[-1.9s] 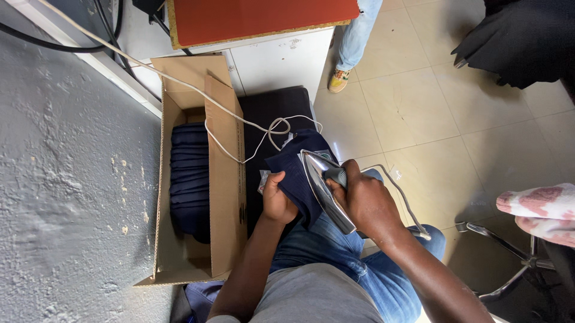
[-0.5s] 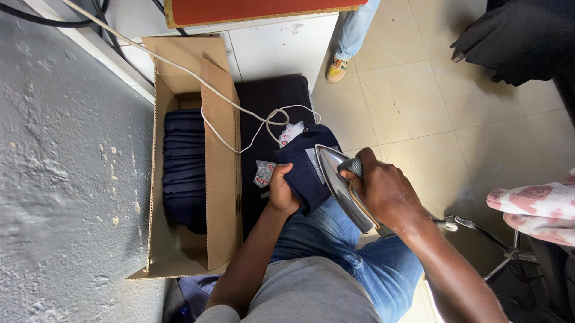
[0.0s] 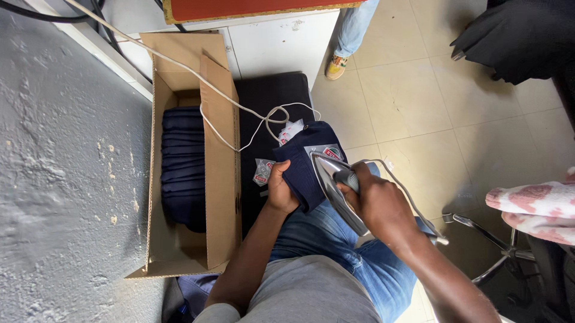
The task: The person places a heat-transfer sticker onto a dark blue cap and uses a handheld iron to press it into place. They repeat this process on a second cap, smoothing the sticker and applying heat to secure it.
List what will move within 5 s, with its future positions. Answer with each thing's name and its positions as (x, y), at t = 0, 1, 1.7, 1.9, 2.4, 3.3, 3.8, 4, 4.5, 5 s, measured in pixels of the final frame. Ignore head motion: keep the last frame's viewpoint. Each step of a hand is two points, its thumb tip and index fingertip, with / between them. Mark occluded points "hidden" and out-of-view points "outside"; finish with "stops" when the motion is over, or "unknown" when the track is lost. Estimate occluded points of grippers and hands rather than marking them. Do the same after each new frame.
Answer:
dark blue cap with logo sticker: (308, 163) (306, 163) (309, 163) (308, 163) (306, 156) (305, 157) (316, 167) (315, 167) (320, 163) (314, 163)
silver handheld iron: (340, 191) (344, 190) (339, 194) (337, 193) (357, 189) (353, 190) (357, 192) (357, 192) (353, 192) (355, 187)
left hand: (292, 158)/(303, 147) (287, 159)/(298, 150) (291, 162)/(301, 154) (292, 161)/(302, 153) (280, 150)/(296, 144) (296, 175)/(301, 163) (301, 173)/(311, 163) (299, 173)/(310, 165) (291, 160)/(314, 152) (286, 165)/(311, 155)
right hand: (341, 188)/(353, 176) (347, 190)/(359, 180) (344, 196)/(354, 184) (342, 195)/(352, 182) (360, 185)/(373, 177) (355, 191)/(366, 179) (361, 198)/(373, 187) (360, 201)/(373, 189) (359, 191)/(373, 183) (357, 186)/(371, 179)

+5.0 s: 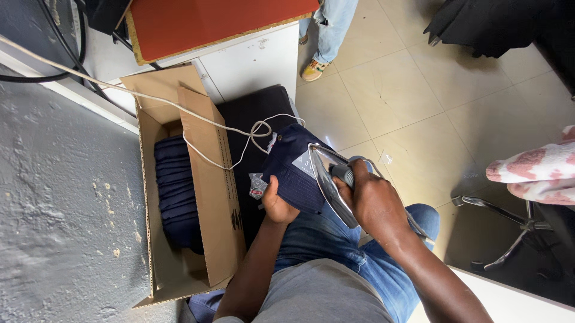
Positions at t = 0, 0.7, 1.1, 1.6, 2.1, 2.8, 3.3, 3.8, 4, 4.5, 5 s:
left hand: (270, 174)/(291, 160) (273, 172)/(293, 157) (268, 173)/(291, 158) (268, 169)/(292, 157) (269, 166)/(293, 158) (266, 168)/(287, 153) (258, 167)/(282, 153) (253, 164)/(280, 151) (253, 164)/(279, 150) (261, 156)/(291, 146) (296, 181)/(293, 162)

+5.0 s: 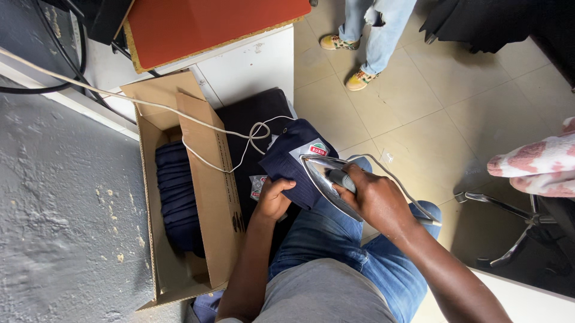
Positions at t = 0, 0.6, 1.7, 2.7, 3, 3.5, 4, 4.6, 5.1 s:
left hand: (295, 183)/(292, 163) (295, 183)/(292, 167) (289, 171)/(291, 158) (287, 172)/(294, 157) (286, 174)/(293, 157) (288, 174)/(297, 160) (276, 182)/(285, 159) (280, 182)/(291, 159) (274, 158)/(294, 148)
right hand: (340, 190)/(345, 173) (339, 192)/(343, 177) (342, 192)/(351, 175) (344, 186)/(355, 171) (343, 190)/(354, 176) (342, 195)/(353, 180) (348, 184)/(362, 177) (346, 184)/(361, 174) (348, 190)/(361, 179)

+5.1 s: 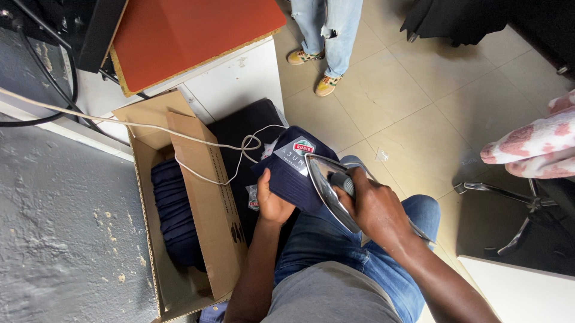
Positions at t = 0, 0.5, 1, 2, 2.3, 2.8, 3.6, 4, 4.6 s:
left hand: (265, 167)/(284, 155) (289, 179)/(294, 171) (297, 183)/(297, 165) (292, 193)/(291, 176) (293, 194)/(292, 175) (294, 201)/(295, 184) (292, 193)/(294, 176) (292, 194)/(293, 175) (283, 201)/(289, 171)

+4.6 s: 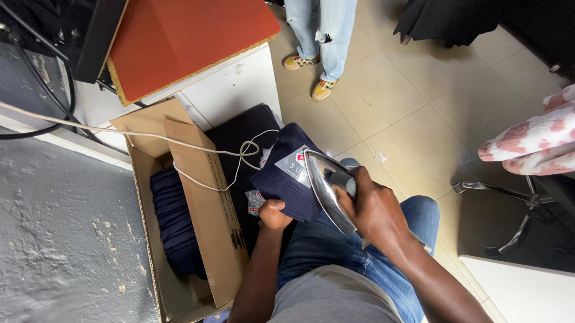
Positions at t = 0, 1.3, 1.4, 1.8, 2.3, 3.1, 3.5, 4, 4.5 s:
dark blue cap with logo sticker: (287, 173) (293, 171) (294, 171) (294, 169) (296, 170) (293, 171) (292, 168) (300, 171) (304, 170)
silver handheld iron: (332, 188) (339, 191) (340, 191) (340, 192) (346, 188) (338, 193) (340, 191) (342, 195) (342, 197)
left hand: (282, 204)/(287, 174) (287, 197)/(292, 171) (288, 197)/(294, 170) (288, 196)/(296, 172) (284, 193)/(296, 172) (284, 194)/(296, 175) (282, 191)/(294, 171) (281, 174)/(293, 165) (300, 192)/(299, 170)
right hand: (337, 190)/(351, 181) (343, 189)/(355, 179) (344, 190)/(356, 180) (345, 192)/(356, 182) (350, 186)/(363, 176) (339, 197)/(352, 184) (344, 192)/(358, 181) (347, 197)/(358, 184) (346, 204)/(354, 189)

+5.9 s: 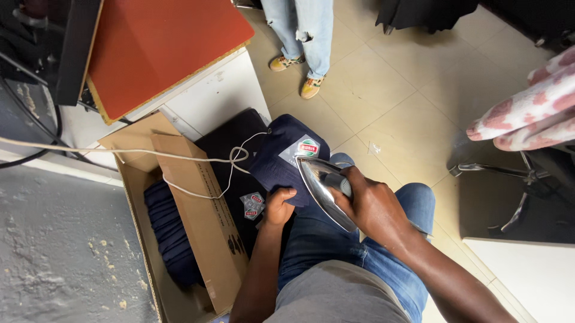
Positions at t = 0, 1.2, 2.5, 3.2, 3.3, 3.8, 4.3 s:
dark blue cap with logo sticker: (287, 157) (288, 164) (290, 165) (289, 163) (289, 163) (289, 169) (289, 173)
left hand: (292, 191)/(290, 172) (288, 195)/(288, 180) (287, 196)/(287, 181) (288, 198)/(292, 183) (289, 199)/(294, 185) (278, 185)/(287, 172) (269, 175)/(282, 167)
right hand: (333, 193)/(342, 176) (332, 194)/(340, 181) (334, 195)/(343, 182) (334, 193)/(344, 179) (335, 193)/(344, 180) (342, 186)/(353, 175) (333, 205)/(344, 192)

